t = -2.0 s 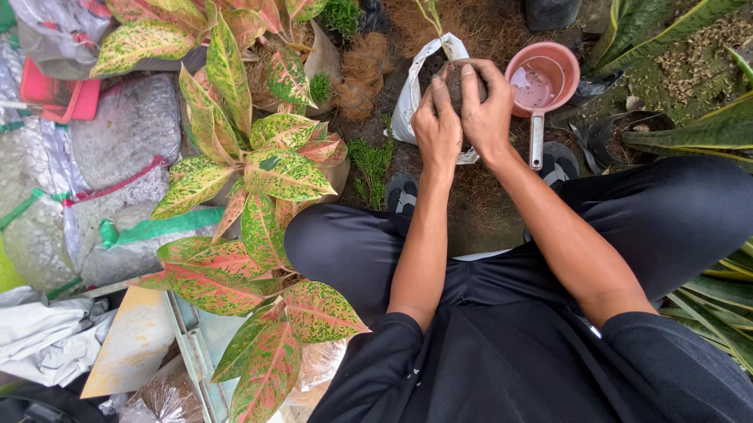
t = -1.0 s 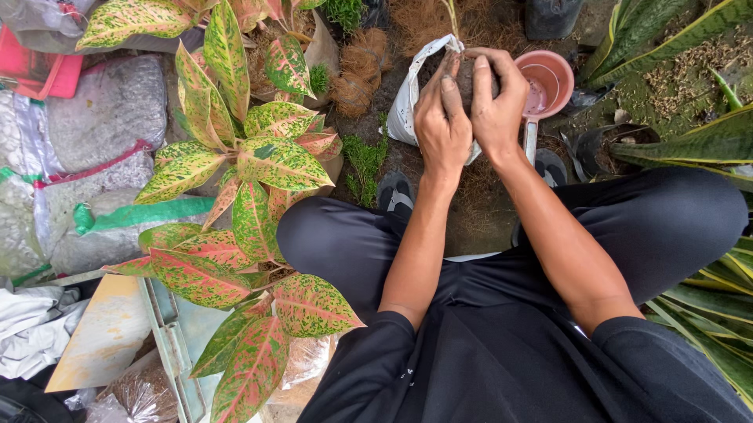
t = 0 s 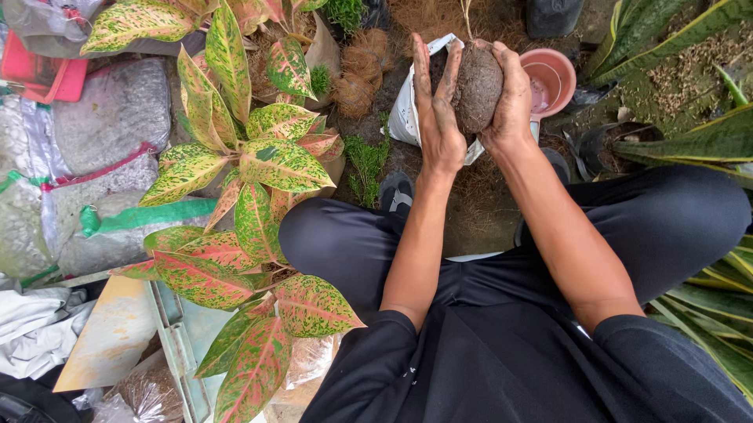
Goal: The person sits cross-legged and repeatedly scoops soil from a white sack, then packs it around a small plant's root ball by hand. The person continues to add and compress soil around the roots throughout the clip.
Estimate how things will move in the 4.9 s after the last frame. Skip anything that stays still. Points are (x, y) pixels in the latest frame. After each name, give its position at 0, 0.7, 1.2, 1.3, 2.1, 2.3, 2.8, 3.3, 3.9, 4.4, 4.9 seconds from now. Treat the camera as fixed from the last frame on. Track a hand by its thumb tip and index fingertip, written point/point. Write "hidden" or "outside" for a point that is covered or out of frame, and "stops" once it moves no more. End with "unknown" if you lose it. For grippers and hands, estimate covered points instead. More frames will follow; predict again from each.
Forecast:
small green plant with soil root ball: (476, 87) (492, 77) (487, 85) (489, 82) (452, 90) (455, 88) (446, 105) (443, 109) (440, 108) (437, 109) (439, 118)
left hand: (436, 102)/(429, 49) (463, 109)/(469, 58) (444, 119)/(464, 60) (454, 109)/(472, 58) (419, 93)/(428, 75) (432, 88)/(428, 67) (412, 86)/(443, 78) (408, 86)/(442, 67) (406, 81)/(448, 80) (412, 71)/(428, 67) (427, 90)/(442, 87)
right hand: (505, 47)/(479, 44) (522, 36)/(491, 35) (514, 38)/(474, 41) (515, 39)/(479, 42) (482, 47)/(464, 42) (488, 49)/(446, 67) (468, 83)/(448, 95) (467, 76)/(456, 73) (469, 64)/(441, 70) (453, 74)/(435, 84) (454, 88)/(447, 68)

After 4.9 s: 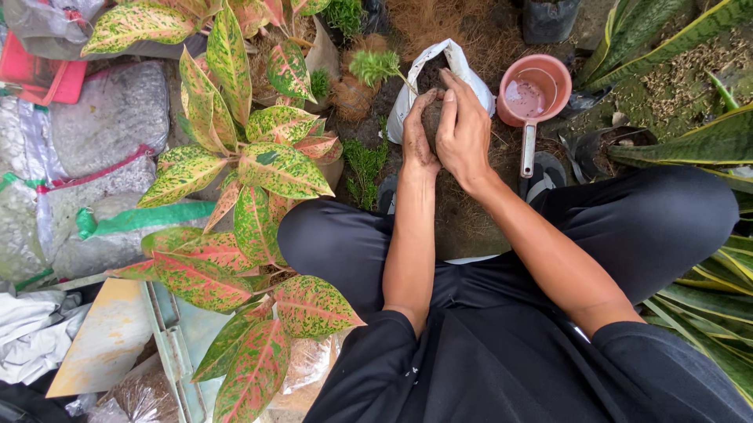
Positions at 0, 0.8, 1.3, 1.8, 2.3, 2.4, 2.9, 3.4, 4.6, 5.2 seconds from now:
small green plant with soil root ball: (437, 122) (465, 93) (477, 98) (463, 97) (456, 99) (455, 95) (477, 87) (476, 109) (473, 111) (460, 116)
left hand: (424, 94)/(439, 92) (435, 88)/(432, 73) (437, 85)/(448, 80) (473, 141)/(454, 128) (479, 148)/(453, 125) (474, 147)/(455, 129) (441, 112)/(444, 106) (444, 118)/(436, 127) (439, 109)/(442, 103) (450, 110)/(438, 99)
right hand: (452, 92)/(445, 73) (489, 64)/(457, 68) (507, 57)/(465, 67) (511, 56)/(457, 68) (498, 58)/(452, 65) (492, 62)/(454, 68) (508, 60)/(474, 65) (502, 79)/(476, 85) (494, 84)/(477, 88) (475, 94)/(470, 98)

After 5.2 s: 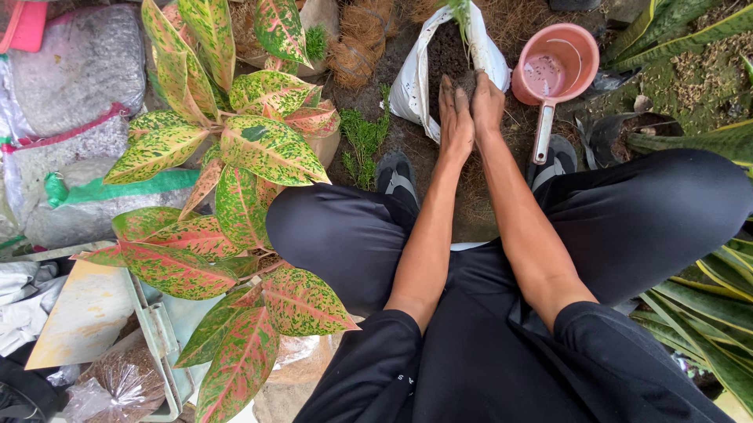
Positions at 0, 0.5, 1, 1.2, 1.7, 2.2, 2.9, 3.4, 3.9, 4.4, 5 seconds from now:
left hand: (458, 88)/(446, 74) (434, 82)/(438, 73) (439, 75)/(446, 61) (413, 74)/(436, 56) (423, 68)/(436, 62) (412, 61)/(446, 59) (422, 58)/(435, 64) (423, 57)/(444, 60) (420, 61)/(431, 50) (440, 69)/(437, 48) (420, 67)/(427, 50)
right hand: (486, 69)/(481, 73) (488, 65)/(471, 66) (480, 75)/(462, 79) (481, 69)/(467, 68) (479, 74)/(461, 74) (479, 69)/(460, 70) (475, 72)/(460, 72) (477, 74)/(460, 74) (477, 75)/(468, 74) (485, 67)/(460, 67) (481, 72)/(457, 74)

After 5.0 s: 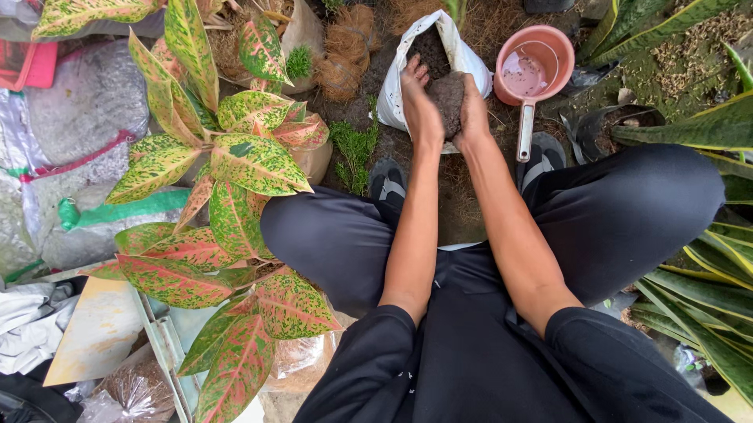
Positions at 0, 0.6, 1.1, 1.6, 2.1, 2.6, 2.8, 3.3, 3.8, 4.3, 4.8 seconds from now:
small green plant with soil root ball: (446, 103) (443, 108) (440, 110) (444, 111) (446, 109) (457, 102) (451, 100) (455, 95) (455, 100) (463, 99) (456, 100)
left hand: (407, 75)/(414, 59) (398, 73)/(419, 60) (395, 68)/(423, 60) (403, 67)/(430, 62) (388, 74)/(418, 56) (418, 82)/(424, 61) (400, 80)/(423, 60) (408, 78)/(448, 64) (449, 71)/(436, 44) (475, 92)/(463, 71) (440, 92)/(437, 68)
right hand: (468, 78)/(446, 80) (461, 79)/(446, 77) (453, 80)/(439, 85) (460, 83)/(447, 87) (459, 79)/(449, 91) (476, 73)/(455, 70) (486, 66)/(455, 66) (493, 54)/(442, 56) (466, 74)/(446, 69) (482, 69)/(455, 69) (489, 60)/(448, 74)

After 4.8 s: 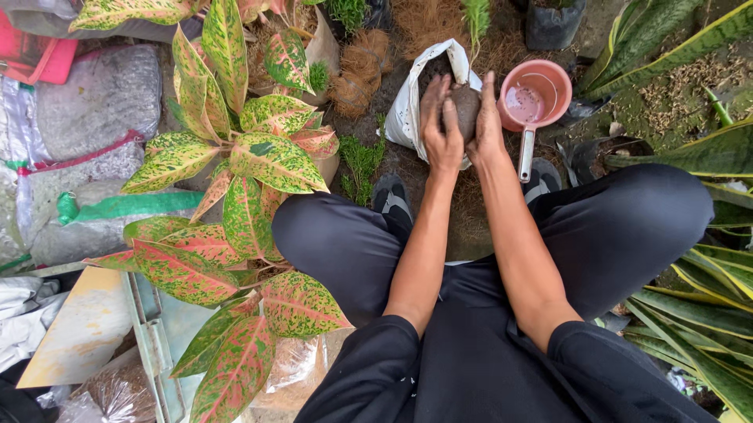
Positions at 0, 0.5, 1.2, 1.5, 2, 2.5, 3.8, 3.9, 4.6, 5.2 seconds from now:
small green plant with soil root ball: (462, 113) (461, 109) (456, 115) (433, 116) (461, 121) (459, 118) (481, 114) (475, 116) (457, 123) (447, 124)
left hand: (449, 104)/(446, 83) (459, 99)/(448, 88) (446, 105)/(447, 92) (399, 105)/(422, 90) (463, 109)/(466, 94) (449, 97)/(449, 87) (452, 111)/(448, 106) (468, 102)/(462, 82) (420, 104)/(423, 79) (422, 103)/(425, 94)
right hand: (494, 78)/(454, 89) (485, 79)/(446, 84) (476, 89)/(450, 93) (499, 75)/(449, 86) (473, 92)/(450, 95) (481, 86)/(458, 87) (506, 81)/(478, 92) (494, 87)/(473, 94) (475, 95)/(458, 104) (458, 105)/(460, 97)

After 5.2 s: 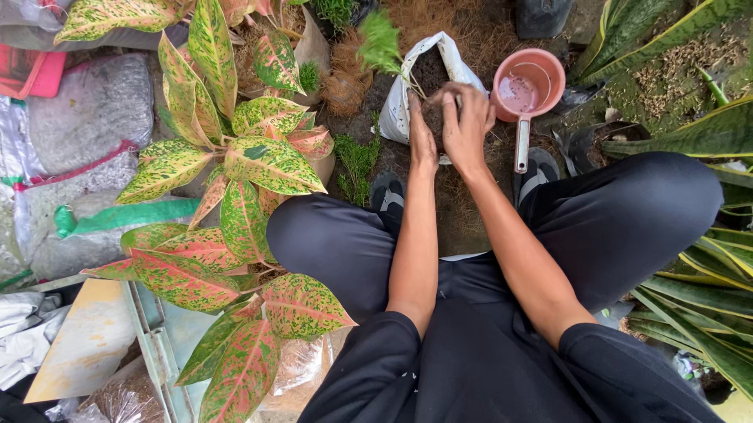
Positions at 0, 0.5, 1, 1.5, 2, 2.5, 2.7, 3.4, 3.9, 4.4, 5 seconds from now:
small green plant with soil root ball: (438, 119) (445, 129) (439, 116) (451, 117) (464, 118) (468, 115) (471, 114) (466, 114) (460, 116) (455, 116) (455, 118)
left hand: (413, 99)/(415, 90) (399, 101)/(430, 84) (419, 95)/(425, 98) (418, 98)/(450, 90) (422, 94)/(436, 73) (452, 100)/(438, 81) (457, 102)/(437, 81) (450, 97)/(433, 76) (465, 106)/(437, 77) (438, 96)/(450, 96) (420, 95)/(430, 83)
right hand: (448, 99)/(450, 91) (466, 95)/(438, 106) (485, 88)/(458, 93) (481, 84)/(453, 86) (486, 78)/(458, 88) (488, 80)/(464, 89) (493, 79)/(468, 89) (486, 80)/(463, 90) (477, 79)/(457, 90) (493, 79)/(460, 71) (484, 81)/(452, 97)

